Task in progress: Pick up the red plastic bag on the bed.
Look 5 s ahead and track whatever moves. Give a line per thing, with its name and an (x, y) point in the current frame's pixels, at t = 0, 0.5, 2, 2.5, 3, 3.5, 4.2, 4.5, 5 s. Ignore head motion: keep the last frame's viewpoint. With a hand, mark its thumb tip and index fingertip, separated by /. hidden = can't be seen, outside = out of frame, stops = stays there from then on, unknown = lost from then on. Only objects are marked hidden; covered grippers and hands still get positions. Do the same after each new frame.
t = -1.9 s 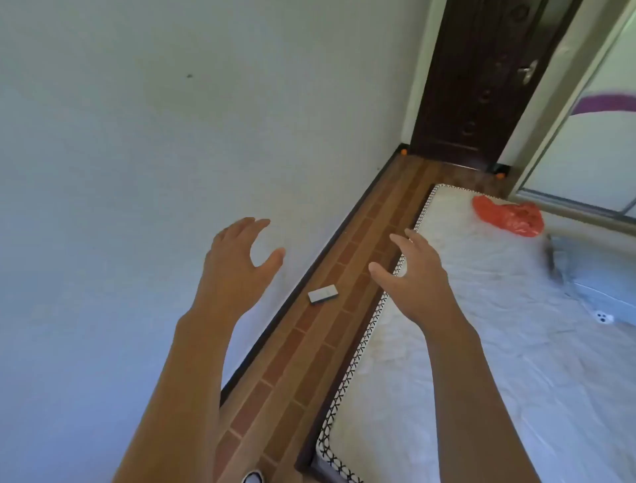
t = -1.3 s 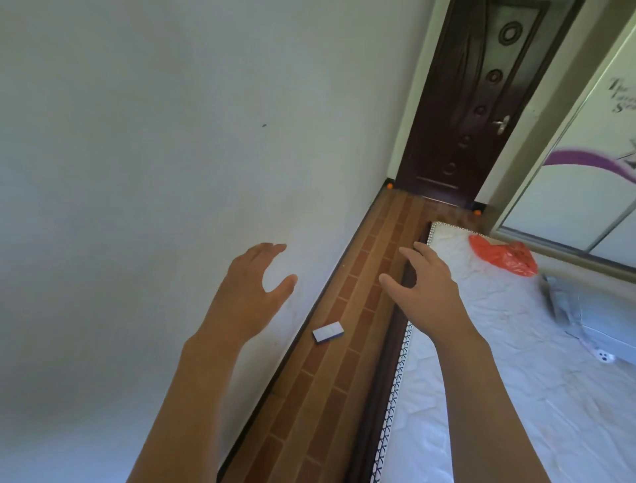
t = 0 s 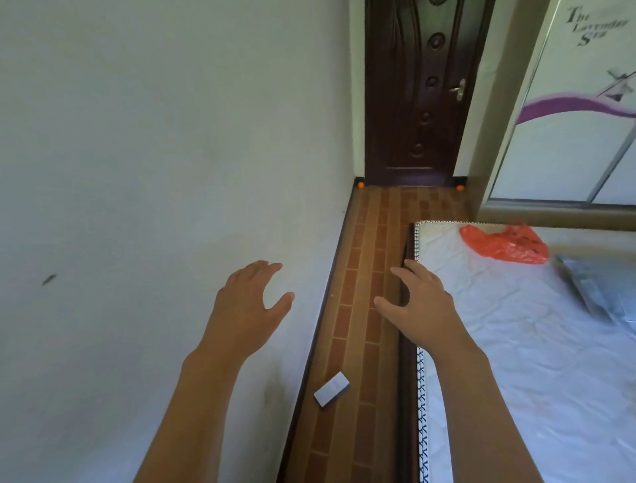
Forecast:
left hand: (290, 290)/(278, 261) (347, 242)/(336, 225) (394, 150)/(385, 146) (393, 139)/(385, 134) (375, 117)/(372, 115) (375, 110)/(372, 109) (397, 87)/(393, 87) (405, 84)/(403, 83) (422, 75)/(423, 71)
right hand: (374, 292)/(390, 265) (403, 259)/(417, 240) (431, 156)/(439, 149) (430, 140)/(435, 140) (407, 124)/(414, 120) (402, 113)/(410, 107) (421, 90)/(425, 85) (428, 86)/(435, 84) (445, 81)/(456, 78)

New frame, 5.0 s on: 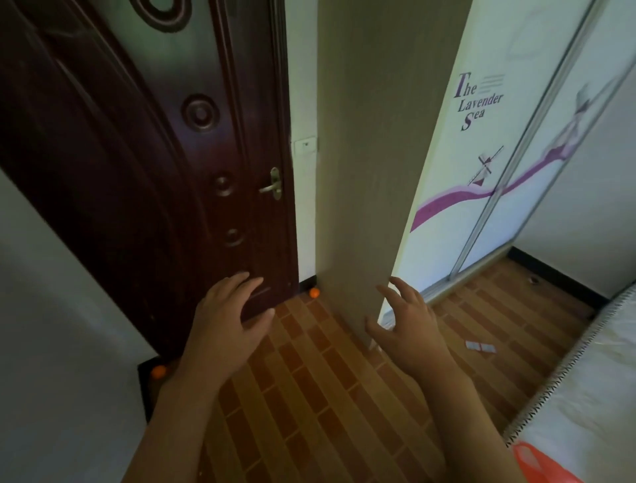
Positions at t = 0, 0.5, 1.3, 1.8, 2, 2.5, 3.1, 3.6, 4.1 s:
red plastic bag with black print: (542, 468) (542, 468) (542, 468) (542, 468) (542, 468) (542, 468) (542, 468) (542, 468) outside
left hand: (270, 305)/(260, 274) (335, 283)/(336, 258) (511, 265)/(505, 244) (627, 306)/(632, 287) outside outside (604, 469)/(610, 468) (525, 460)/(539, 464) (520, 456)/(530, 454)
right hand: (363, 312)/(376, 282) (410, 312)/(431, 292) (584, 314)/(606, 301) outside outside outside outside outside outside

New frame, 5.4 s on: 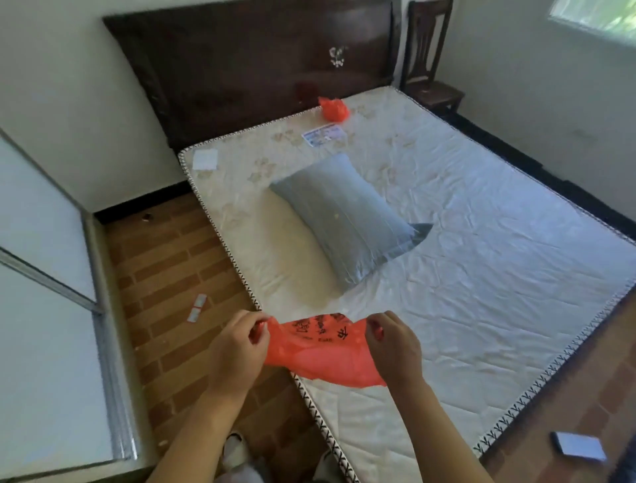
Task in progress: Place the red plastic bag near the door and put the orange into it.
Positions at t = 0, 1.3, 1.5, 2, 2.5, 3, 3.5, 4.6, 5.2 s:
red plastic bag with black print: (323, 349) outside outside outside outside hidden hidden outside outside
left hand: (263, 327)/(270, 319) outside outside outside unknown
right hand: (371, 329)/(368, 330) outside outside outside outside unknown

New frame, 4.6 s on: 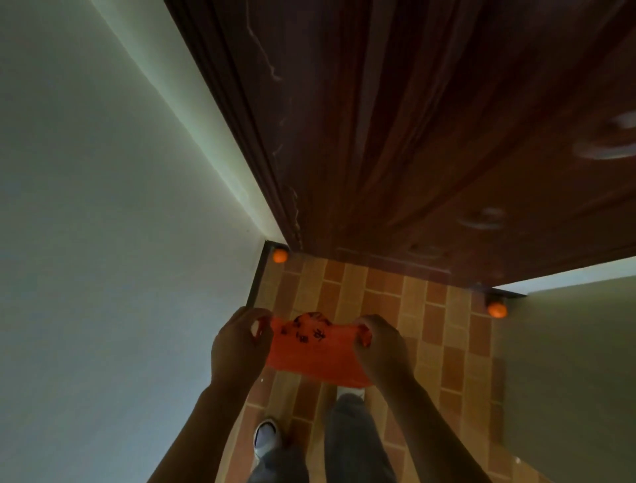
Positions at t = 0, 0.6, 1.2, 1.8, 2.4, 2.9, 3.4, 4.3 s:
red plastic bag with black print: (315, 351) (304, 319) (308, 313) (307, 313) (315, 319) (314, 311) (323, 313) (331, 321)
left hand: (266, 325)/(273, 317) (284, 302)/(286, 298) (292, 292)/(294, 287) (294, 299)/(300, 294) (304, 304)/(305, 286) (303, 322)/(309, 298) (306, 310)/(305, 304) (316, 325)/(321, 300)
right hand: (357, 336)/(352, 323) (335, 316)/(332, 308) (332, 301)/(337, 284) (323, 302)/(327, 281) (324, 297)/(320, 290) (331, 284)/(329, 283) (333, 294)/(334, 275) (347, 342)/(345, 310)

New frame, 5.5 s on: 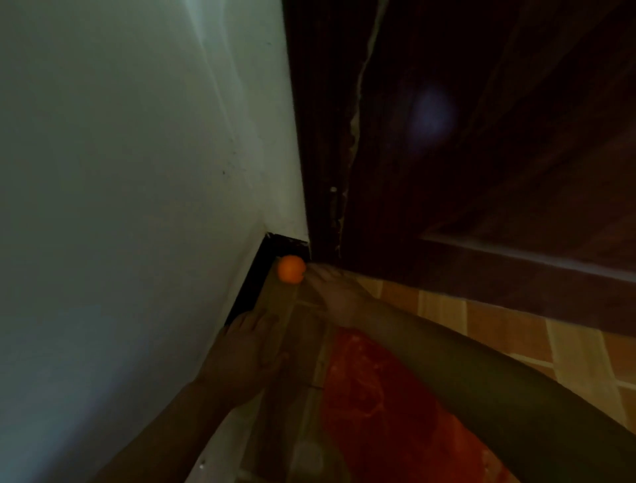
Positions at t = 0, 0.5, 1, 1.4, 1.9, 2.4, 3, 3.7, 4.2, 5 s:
red plastic bag with black print: (393, 418) (393, 418) (393, 418) (416, 435) (436, 443) (523, 460) outside hidden hidden hidden
orange: (291, 269) (288, 290) (361, 309) (414, 383) (410, 411) (457, 419) outside hidden hidden hidden
left hand: (291, 353)/(274, 313) (266, 357)/(260, 327) (336, 393)/(332, 372) (390, 422)/(371, 366) (395, 387)/(390, 366) (504, 368)/(485, 359) outside unknown
right hand: (309, 309)/(305, 269) (295, 303)/(277, 272) (358, 328)/(356, 285) (417, 406)/(412, 348) (480, 463)/(484, 398) (605, 456)/(586, 452) outside unknown

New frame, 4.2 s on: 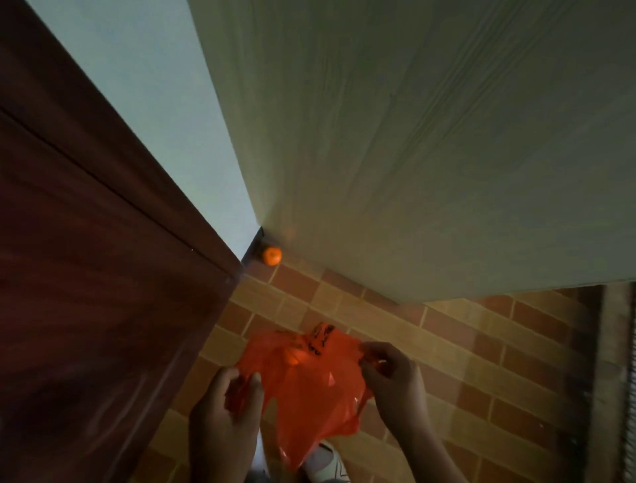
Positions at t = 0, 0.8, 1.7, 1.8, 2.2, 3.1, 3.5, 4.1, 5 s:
red plastic bag with black print: (310, 386) (318, 314) (312, 302) (312, 300) (310, 303) (307, 325) (310, 316) (308, 317) (309, 321)
orange: (295, 354) (305, 301) (307, 306) (309, 308) (303, 308) (303, 315) (303, 317) (303, 317) (300, 323)
left hand: (259, 376)/(242, 371) (282, 306)/(278, 301) (293, 276)/(286, 287) (291, 280)/(282, 290) (286, 297)/(279, 305) (305, 311)/(306, 290) (294, 330)/(294, 294) (301, 336)/(313, 319) (290, 332)/(306, 316)
right hand: (366, 367)/(358, 351) (365, 313)/(359, 298) (329, 295)/(328, 288) (329, 297)/(329, 287) (313, 309)/(323, 283) (305, 318)/(309, 295) (312, 326)/(319, 292) (316, 326)/(318, 301) (321, 316)/(321, 296)

